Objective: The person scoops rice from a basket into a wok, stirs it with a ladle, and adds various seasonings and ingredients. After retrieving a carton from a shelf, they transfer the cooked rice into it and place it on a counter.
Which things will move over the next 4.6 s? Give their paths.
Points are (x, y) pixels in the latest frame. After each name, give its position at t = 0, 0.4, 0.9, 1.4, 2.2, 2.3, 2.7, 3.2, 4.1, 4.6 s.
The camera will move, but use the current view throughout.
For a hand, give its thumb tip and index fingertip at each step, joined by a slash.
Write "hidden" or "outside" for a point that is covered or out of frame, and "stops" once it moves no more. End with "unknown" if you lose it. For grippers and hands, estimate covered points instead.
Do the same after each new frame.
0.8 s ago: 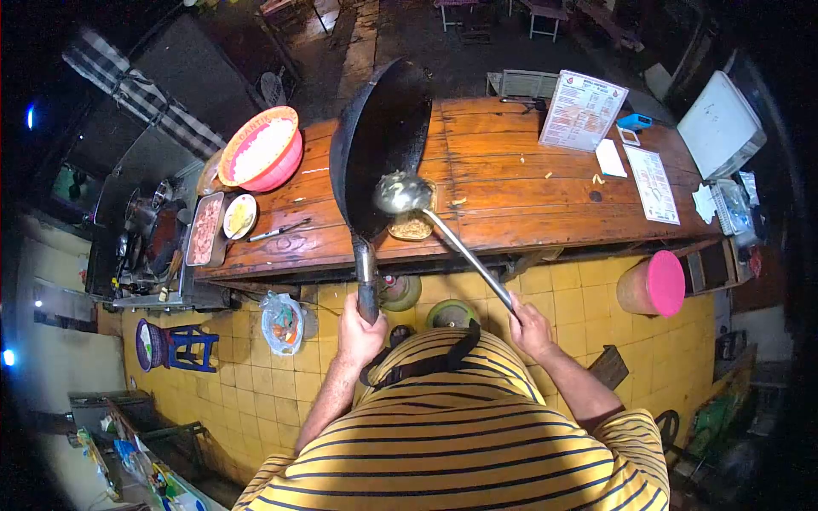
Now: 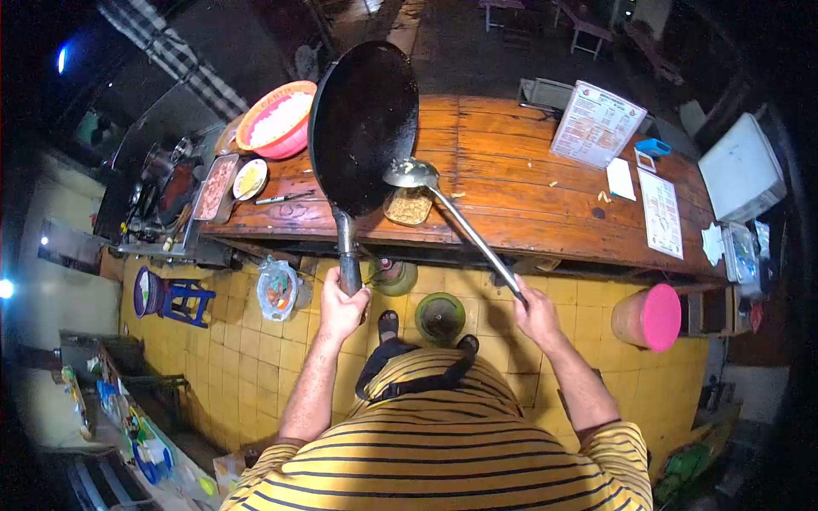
black wok with long handle: (364, 130) (294, 211) (246, 352) (203, 373) (132, 329) (126, 319) (111, 270) (121, 214) (144, 194) (154, 188)
long-handled steel ladle: (449, 207) (442, 224) (415, 236) (351, 277) (120, 223) (120, 234) (127, 250) (159, 220) (145, 196) (147, 168)
left hand: (363, 289)/(351, 277) (316, 344)/(312, 331) (263, 436)/(271, 425) (221, 434)/(226, 428) (145, 368)/(150, 364) (138, 357)/(143, 353) (117, 319)/(122, 315) (122, 270)/(122, 266) (137, 231)/(141, 229) (148, 234)/(149, 236)
right hand: (520, 302)/(520, 274) (493, 315)/(489, 299) (429, 317)/(428, 312) (355, 334)/(354, 332) (140, 264)/(140, 256) (143, 280)/(143, 268) (146, 284)/(142, 272) (164, 256)/(161, 243) (136, 238)/(137, 238) (148, 186)/(149, 187)

